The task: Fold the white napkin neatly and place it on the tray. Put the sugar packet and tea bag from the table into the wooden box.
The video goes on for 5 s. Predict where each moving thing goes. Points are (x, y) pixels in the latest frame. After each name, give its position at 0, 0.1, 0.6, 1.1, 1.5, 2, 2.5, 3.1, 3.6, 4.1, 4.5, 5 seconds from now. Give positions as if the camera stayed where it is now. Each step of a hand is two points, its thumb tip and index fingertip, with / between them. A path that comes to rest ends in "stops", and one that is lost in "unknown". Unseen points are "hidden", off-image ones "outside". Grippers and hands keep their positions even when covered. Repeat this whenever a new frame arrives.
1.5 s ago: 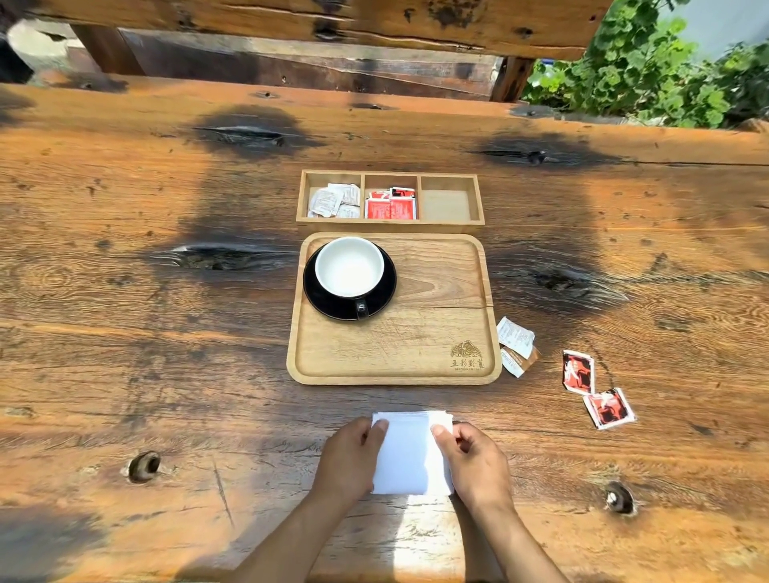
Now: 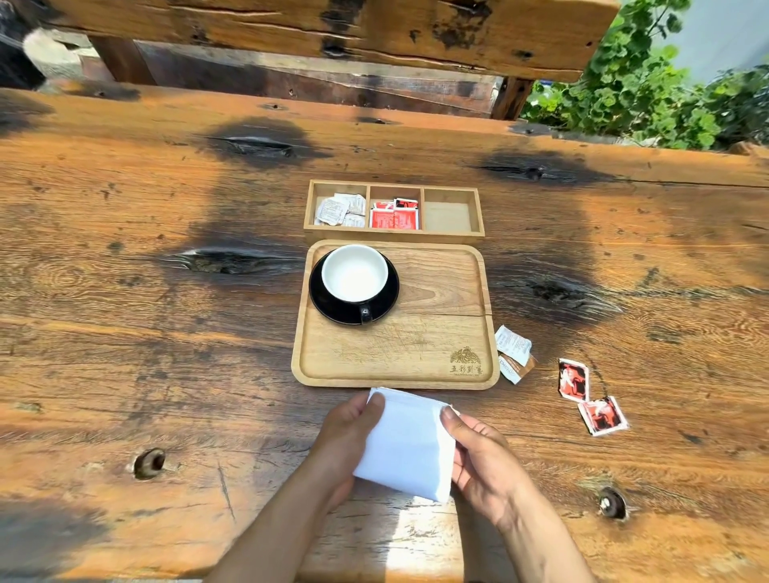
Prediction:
folded white napkin: (406, 444) (401, 445) (425, 392) (454, 333) (453, 293) (439, 275) stops
white and brown sugar packets: (514, 352) (514, 352) (514, 352) (514, 352) (514, 352) (514, 352) (514, 352) (514, 352) (514, 352) (514, 352) (529, 362) (542, 391)
red tea bag packets: (589, 399) (589, 399) (589, 399) (589, 399) (589, 399) (589, 399) (589, 399) (589, 399) (589, 399) (572, 381) (593, 403) (608, 409)
left hand: (382, 396)/(399, 407) (379, 396)/(395, 406) (331, 418)/(323, 398) (333, 438)/(309, 401) (334, 439)/(309, 403) (334, 442)/(309, 405) (334, 440)/(310, 406) (338, 435)/(315, 402) (458, 400)/(453, 360) (528, 385)/(531, 331) (529, 371)/(531, 351) (530, 397)/(541, 365)
right hand: (436, 421)/(421, 417) (432, 427)/(422, 419) (460, 402)/(455, 383) (473, 353)/(474, 346) (461, 317)/(463, 304) (446, 297)/(446, 297) (454, 312)/(447, 321) (507, 358)/(498, 348) (596, 410)/(607, 371) (598, 423)/(555, 359) (596, 413)/(584, 370) (614, 407)/(610, 383)

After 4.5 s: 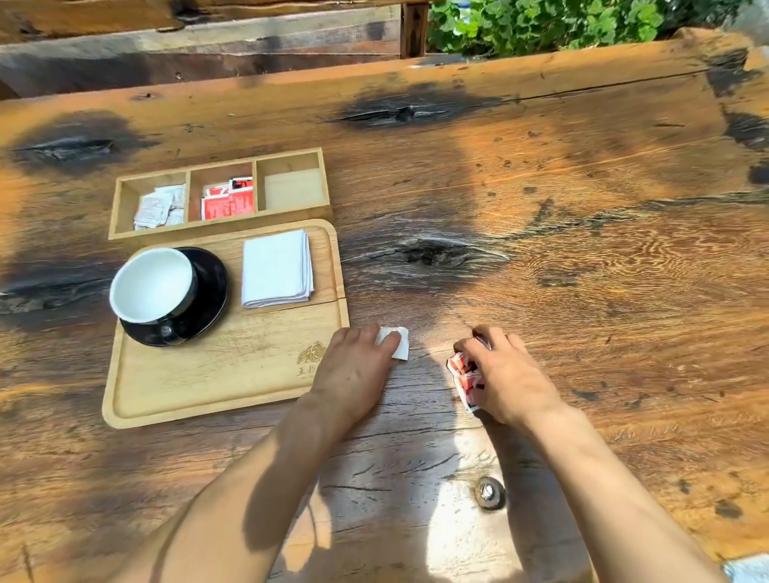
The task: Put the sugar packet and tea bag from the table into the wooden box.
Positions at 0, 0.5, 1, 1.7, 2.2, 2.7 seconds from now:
white and brown sugar packets: (392, 345) (409, 376) (411, 401) (295, 329) (131, 243) (119, 201)
red tea bag packets: (467, 379) (480, 384) (478, 385) (397, 326) (262, 243) (217, 184)
left hand: (387, 356)/(394, 331) (393, 386)/(404, 346) (410, 405)/(397, 379) (274, 341)/(289, 309) (116, 253)/(110, 231) (107, 206)/(89, 181)
right hand: (471, 390)/(457, 341) (486, 380)/(483, 352) (488, 387)/(484, 359) (394, 316)/(397, 319) (265, 248)/(265, 232) (214, 186)/(224, 180)

